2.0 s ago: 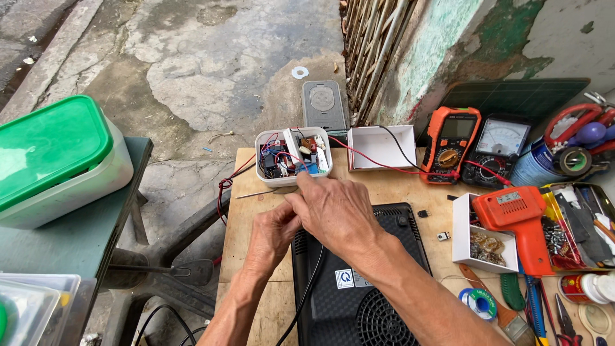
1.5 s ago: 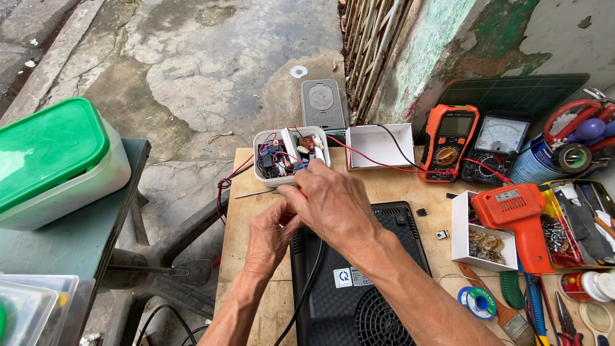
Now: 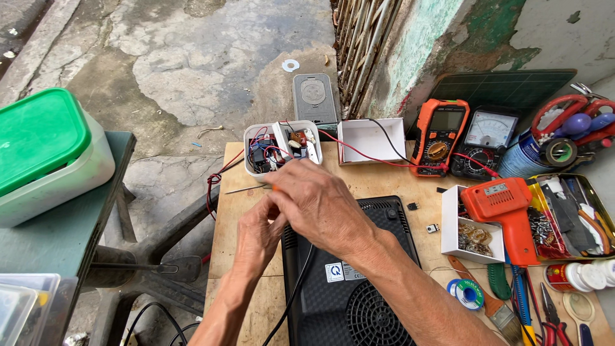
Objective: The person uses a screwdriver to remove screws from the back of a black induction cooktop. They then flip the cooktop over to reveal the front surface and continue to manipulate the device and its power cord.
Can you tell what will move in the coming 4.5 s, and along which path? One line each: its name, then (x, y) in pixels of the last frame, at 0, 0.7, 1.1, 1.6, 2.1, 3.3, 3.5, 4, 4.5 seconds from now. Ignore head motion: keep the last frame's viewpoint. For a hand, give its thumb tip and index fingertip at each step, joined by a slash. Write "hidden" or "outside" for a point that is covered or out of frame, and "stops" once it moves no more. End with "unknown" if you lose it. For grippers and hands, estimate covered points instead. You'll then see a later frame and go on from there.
orange and blue screwdriver: (277, 192) (282, 190) (285, 201) (280, 194) (291, 191) (289, 196) (289, 199) (284, 180) (258, 219)
left hand: (291, 208)/(285, 214) (288, 207)/(286, 211) (293, 209)/(294, 208) (288, 211)/(288, 214) (292, 208)/(288, 210) (299, 204)/(287, 207) (300, 207)/(290, 204) (302, 197)/(279, 208) (251, 238)/(244, 245)
right hand: (268, 191)/(259, 184) (278, 191)/(257, 166) (286, 187)/(261, 169) (283, 198)/(255, 174) (287, 190)/(266, 165) (317, 182)/(290, 142) (374, 193)/(358, 151) (516, 272)/(505, 221) outside/(469, 310)

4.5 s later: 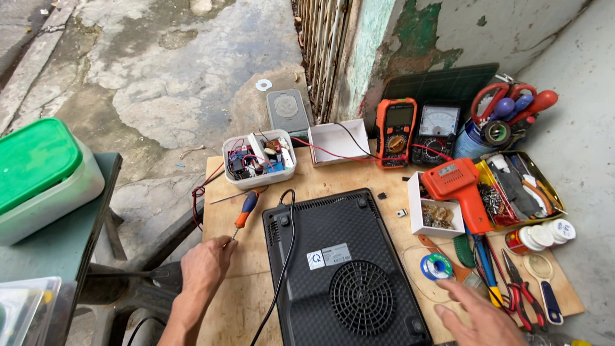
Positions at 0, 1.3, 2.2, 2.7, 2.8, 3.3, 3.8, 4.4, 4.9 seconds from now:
black induction cooktop: (339, 271) (340, 280) (329, 229) (319, 262) (319, 263) (315, 269) (313, 268) (309, 264) (305, 243)
left hand: (235, 241)/(229, 249) (293, 342)/(273, 320) (347, 274)/(358, 281) (257, 293)/(283, 283) (258, 302)/(247, 297) (258, 299)/(257, 286) (260, 293)/(254, 276) (278, 310)/(266, 285) (311, 292)/(310, 209)
right hand: (439, 311)/(437, 280) (413, 307)/(413, 302) (348, 309)/(362, 289) outside/(316, 344) outside/(319, 337) (371, 230)/(376, 230) (374, 230)/(375, 230) (365, 242)/(376, 235) (346, 257)/(318, 264)

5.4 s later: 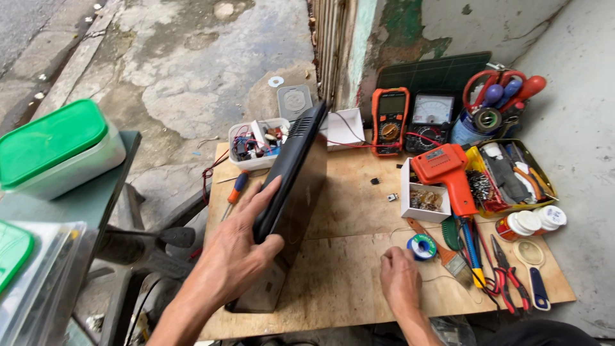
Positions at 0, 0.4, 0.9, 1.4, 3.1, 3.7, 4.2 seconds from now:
black induction cooktop: (283, 207) (284, 212) (348, 240) (310, 228) (318, 251) (314, 238) (316, 233)
left hand: (273, 242)/(282, 177) (257, 288)/(249, 220) (400, 309)/(392, 314) (275, 298)/(247, 276) (379, 320)/(367, 301) (239, 236)/(234, 220) (222, 221)/(223, 222)
right hand: (384, 258)/(384, 259) (373, 202)/(368, 200) (380, 244)/(372, 244) (320, 226)/(324, 232) (365, 226)/(363, 222) (359, 197)/(366, 193) (327, 211)/(324, 210)

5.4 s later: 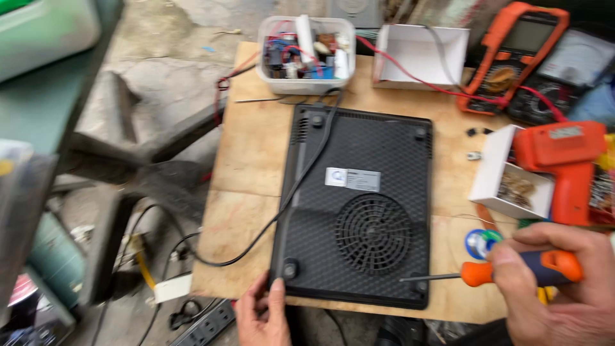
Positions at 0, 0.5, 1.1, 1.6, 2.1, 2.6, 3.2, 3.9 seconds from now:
orange and blue screwdriver: (473, 275) (555, 297) (565, 318) outside outside outside (470, 336) hidden
left hand: (278, 284)/(263, 274) (267, 285)/(255, 273) (261, 283)/(251, 272) (270, 282)/(259, 271) (338, 310)/(330, 282) (439, 314)/(429, 317) (428, 300)/(416, 313) (440, 314)/(432, 324)
right hand: (506, 246)/(526, 233) (556, 270)/(573, 266) (530, 299)/(544, 302) outside outside outside/(484, 326) (450, 333)/(482, 334) outside/(459, 329)

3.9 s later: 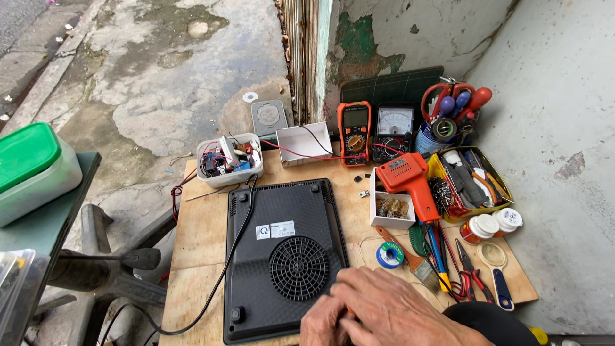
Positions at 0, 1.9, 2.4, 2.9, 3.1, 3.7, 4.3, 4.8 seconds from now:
orange and blue screwdriver: hidden (349, 151) (343, 156) (331, 158) (341, 166) (342, 169) (271, 143) (221, 154)
right hand: (351, 316)/(336, 298) (353, 155)/(359, 142) (348, 160)/(351, 147) (336, 154)/(344, 149) (359, 168)/(343, 154) (347, 165)/(345, 162) (284, 144)/(279, 129) (226, 155)/(223, 150)

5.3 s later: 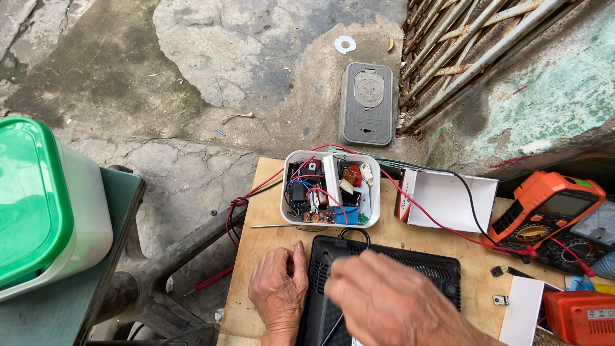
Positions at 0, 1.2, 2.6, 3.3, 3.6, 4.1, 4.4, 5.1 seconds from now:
black induction cooktop: (380, 312) (380, 312) (380, 312) (380, 312) (365, 313) outside outside (362, 342)
orange and blue screwdriver: hidden (341, 280) (405, 328) outside outside stops
left hand: (298, 244)/(290, 268) (334, 262)/(330, 267) (351, 272)/(334, 236) outside/(293, 336) outside/(290, 337) outside outside (388, 315)/(385, 256)
right hand: (347, 295)/(333, 290) (337, 296)/(326, 279) (392, 306)/(393, 294) outside outside outside outside outside/(494, 303)

